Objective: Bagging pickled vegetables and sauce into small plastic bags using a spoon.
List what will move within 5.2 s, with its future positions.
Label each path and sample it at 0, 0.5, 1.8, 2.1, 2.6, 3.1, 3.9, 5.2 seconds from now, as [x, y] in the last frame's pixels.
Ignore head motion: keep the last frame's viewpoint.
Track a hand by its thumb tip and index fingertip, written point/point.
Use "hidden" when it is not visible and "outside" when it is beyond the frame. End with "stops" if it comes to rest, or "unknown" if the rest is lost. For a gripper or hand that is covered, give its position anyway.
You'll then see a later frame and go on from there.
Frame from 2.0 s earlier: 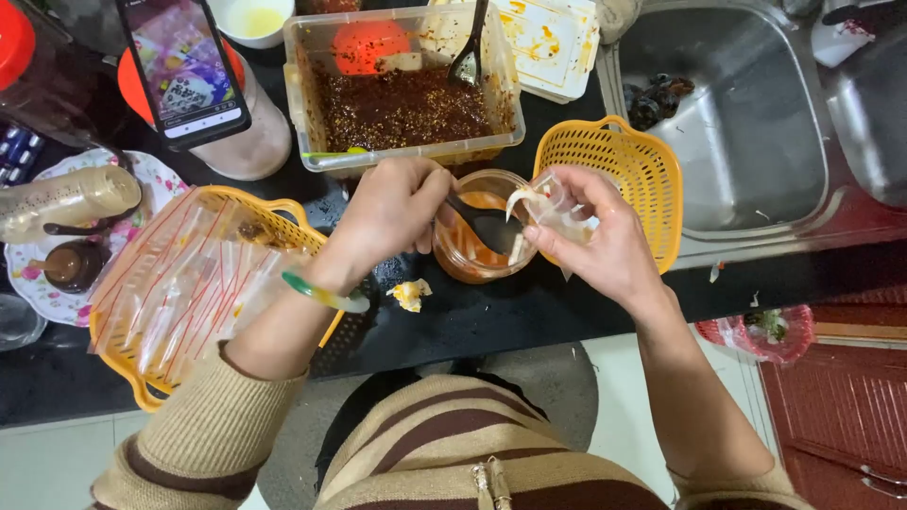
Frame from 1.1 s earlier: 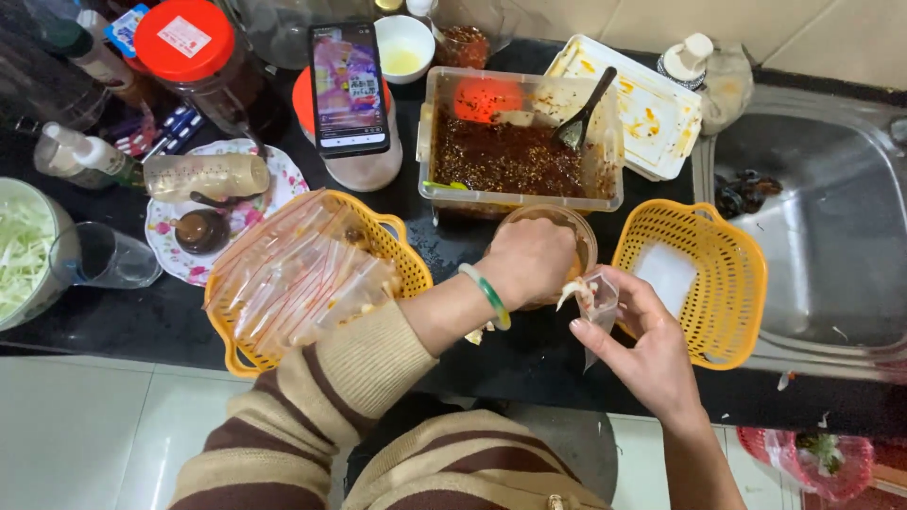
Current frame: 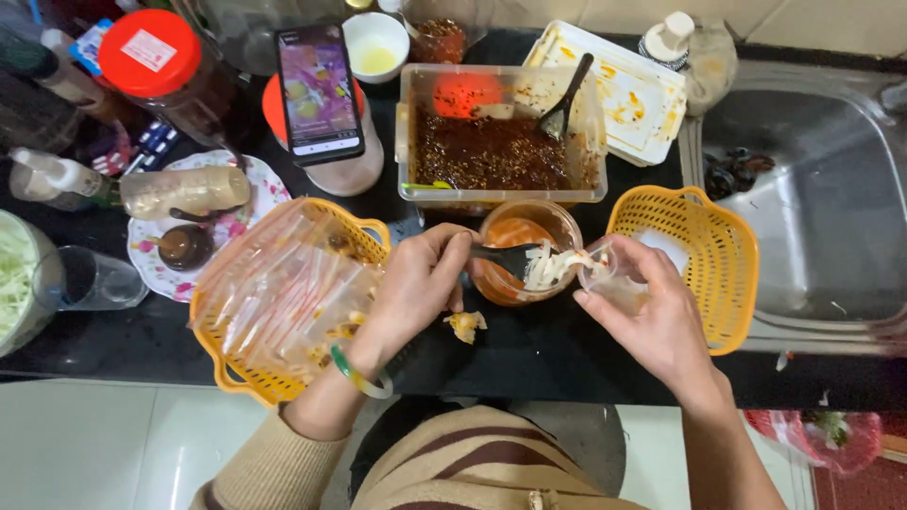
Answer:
black soup spoon: [507, 256] [495, 235] hidden hidden hidden [588, 195] [505, 240] [552, 203]
small clear zip bag: [612, 279] [613, 264] [592, 261] [598, 265] [590, 253] [585, 242] [592, 226] [616, 243]
left hand: [466, 238]/[484, 243] [439, 201]/[457, 210] [593, 205]/[574, 213] [604, 209]/[575, 232] [593, 189]/[585, 183] [555, 152]/[550, 158] [427, 201]/[455, 207] [467, 182]/[494, 190]
right hand: [578, 302]/[612, 238] [577, 283]/[607, 220] [551, 263]/[589, 243] [557, 262]/[593, 235] [559, 269]/[599, 206] [567, 266]/[598, 199] [577, 255]/[606, 187] [599, 265]/[627, 199]

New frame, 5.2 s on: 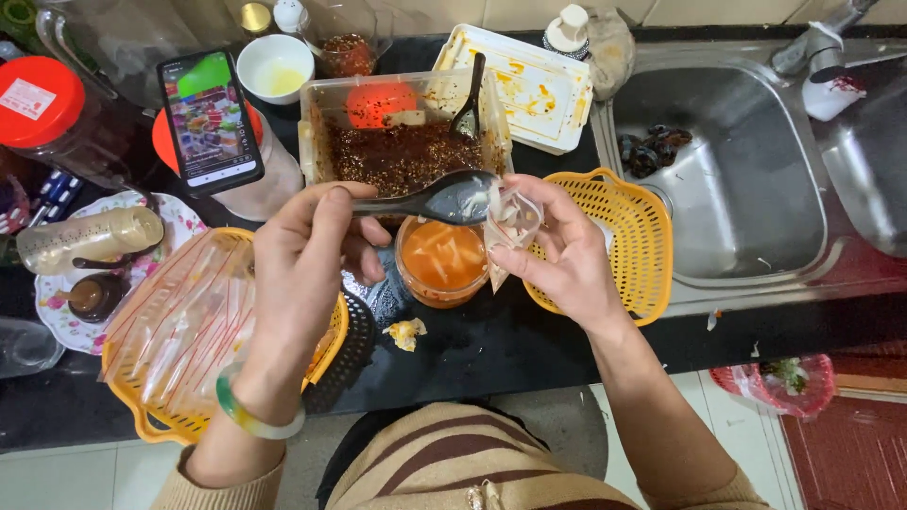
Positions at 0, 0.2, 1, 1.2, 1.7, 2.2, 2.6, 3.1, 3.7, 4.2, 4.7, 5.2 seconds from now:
black soup spoon: [432, 200] [434, 188] [448, 195] [475, 220] [437, 195] hidden hidden hidden hidden [423, 260] stops
small clear zip bag: [509, 229] [511, 232] [513, 233] [514, 252] [512, 242] [517, 236] [511, 253] [514, 268] [523, 292] [502, 335] [493, 348] [496, 341]
left hand: [339, 190]/[373, 194] [328, 184]/[366, 186] [342, 236]/[369, 209] [399, 267]/[416, 240] [367, 244]/[389, 222] [466, 242]/[463, 220] [483, 241]/[485, 238] [499, 285]/[493, 277] [515, 296]/[530, 260] [497, 336]/[504, 314] [482, 370]/[485, 317] [408, 296]/[420, 292]
right hand: [496, 253]/[512, 186] [498, 258]/[516, 188] [492, 242]/[515, 181] [488, 245]/[506, 189] [491, 248]/[507, 195] [491, 255]/[527, 191] [480, 272]/[513, 204] [491, 285]/[514, 227] [498, 306]/[528, 250] [491, 336]/[507, 313] [489, 358]/[499, 315] [482, 355]/[504, 311]

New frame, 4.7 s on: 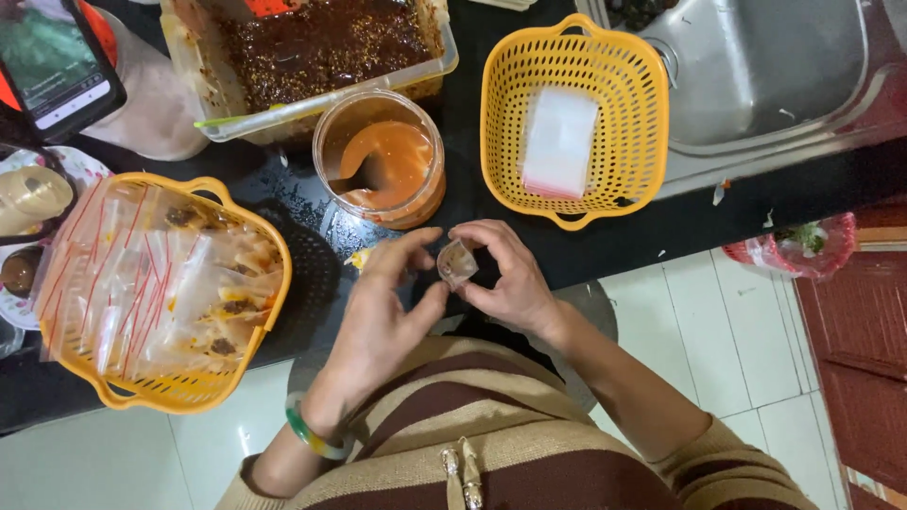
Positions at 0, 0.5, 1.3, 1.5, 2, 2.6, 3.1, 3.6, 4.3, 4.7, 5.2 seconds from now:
small clear zip bag: [456, 264] [458, 255] [530, 193] [551, 157] [535, 93] [477, 29] outside outside outside [333, 11] [273, 38]
small green plastic spoon: [227, 120] [227, 120] [260, 29] [303, 23] [309, 32] [297, 29] outside outside [265, 64] hidden hidden
left hand: [438, 292]/[433, 232] [321, 222]/[334, 215] [236, 11]/[246, 22] [291, 10]/[304, 18] [292, 3]/[307, 29] outside/[283, 21] outside outside [261, 69]/[247, 93] [223, 50]/[221, 30] [272, 79]/outside
right hand: [455, 275]/[456, 226] [445, 273]/[462, 220] [520, 200]/[569, 144] [544, 161]/[592, 102] [526, 113]/[576, 35] [461, 59]/outside [351, 20]/outside [323, 3]/outside [350, 27]/outside [321, 63]/outside [295, 102]/outside

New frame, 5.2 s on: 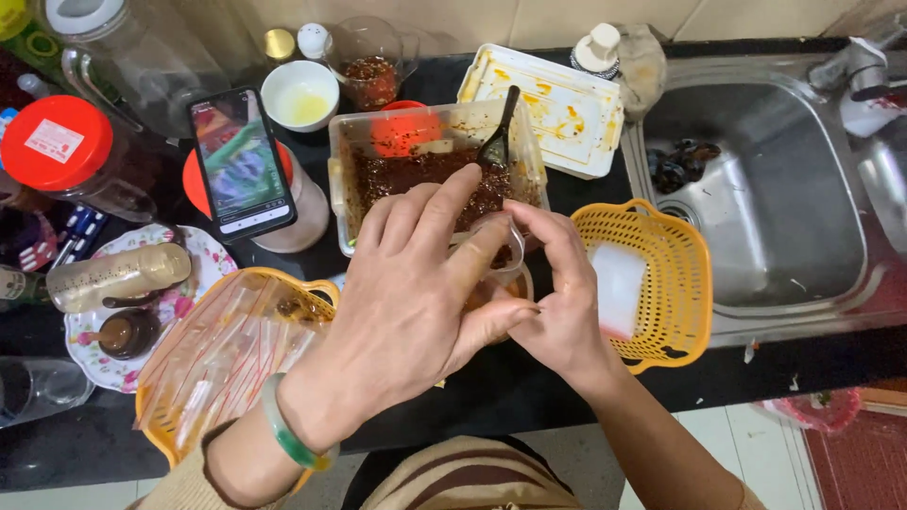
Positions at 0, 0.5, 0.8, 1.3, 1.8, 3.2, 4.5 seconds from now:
small clear zip bag: [496, 258] [501, 293] [508, 291] [553, 329] [546, 328] [491, 354] [470, 357]
crumpled stained tissue: [432, 369] [432, 369] [432, 369] [447, 359] [449, 361] hidden hidden
left hand: [529, 313]/[503, 220] [528, 352]/[504, 273] [453, 387]/[470, 289] [440, 356]/[432, 361] [445, 358]/[439, 373] [457, 357]/[459, 335] [451, 364]/[444, 356]
right hand: [497, 298]/[513, 209] [492, 313]/[517, 237] [490, 318]/[527, 247] [535, 349]/[575, 280] [532, 354]/[566, 286] [536, 329]/[524, 316] [493, 339]/[487, 331]

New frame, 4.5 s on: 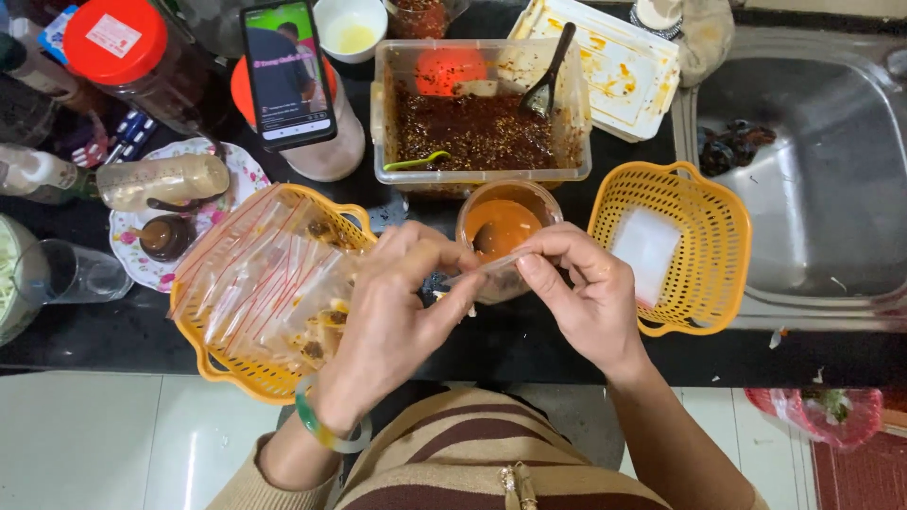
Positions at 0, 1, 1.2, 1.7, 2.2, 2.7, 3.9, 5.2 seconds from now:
small clear zip bag: [499, 275] [415, 334] [455, 342] [521, 336] [503, 340] [467, 355] [467, 340] [326, 294]
crumpled stained tissue: hidden [418, 305] [418, 305] [467, 307] [490, 335] [448, 351] [440, 340] [409, 335]
left hand: [480, 276]/[474, 268] [402, 363]/[391, 318] [361, 378]/[356, 347] [455, 312]/[460, 304] [494, 340]/[483, 346] [446, 356]/[432, 372] [457, 343]/[459, 334] [304, 324]/[335, 333]
right hand: [524, 262]/[518, 255] [436, 316]/[437, 318] [476, 330]/[475, 334] [548, 332]/[542, 328] [503, 336]/[493, 338] [478, 343]/[473, 343] [470, 341]/[465, 340] [406, 320]/[392, 294]

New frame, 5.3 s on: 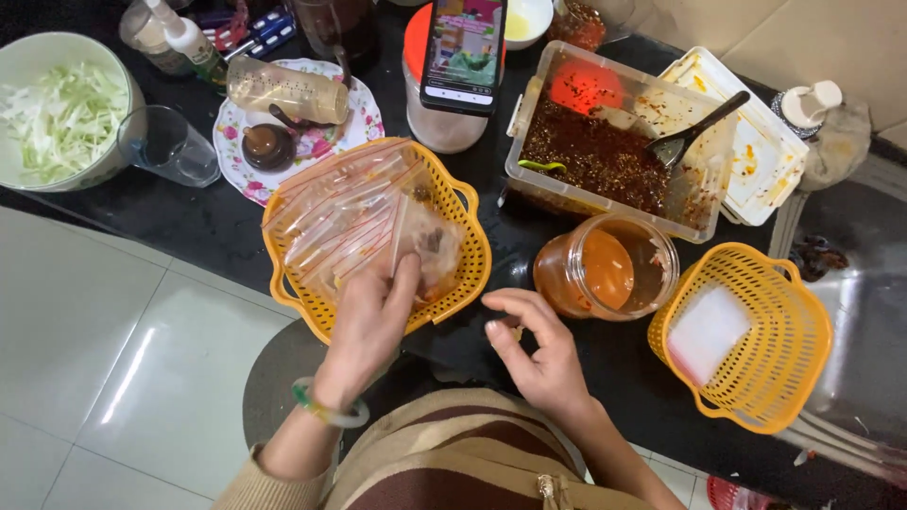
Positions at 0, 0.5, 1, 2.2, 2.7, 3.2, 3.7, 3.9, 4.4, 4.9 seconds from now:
small clear zip bag: hidden hidden hidden hidden hidden [716, 322] [716, 322] [714, 321] [756, 414] [621, 382]
left hand: [410, 263]/[425, 291] [414, 241]/[402, 210] [561, 386]/[551, 383] [497, 333]/[504, 330] [497, 323]/[505, 320] [510, 331]/[514, 326] [554, 361]/[565, 349] [546, 370]/[550, 362] [717, 436]/[783, 362] [633, 382]/[618, 363]
right hand: [491, 324]/[486, 299] [495, 336]/[484, 322] [570, 390]/[569, 386] [518, 347]/[519, 347] [513, 338]/[517, 324] [524, 370]/[538, 329] [675, 344]/[677, 342] [696, 339]/[689, 346] [735, 412]/[718, 401] [612, 400]/[616, 376]

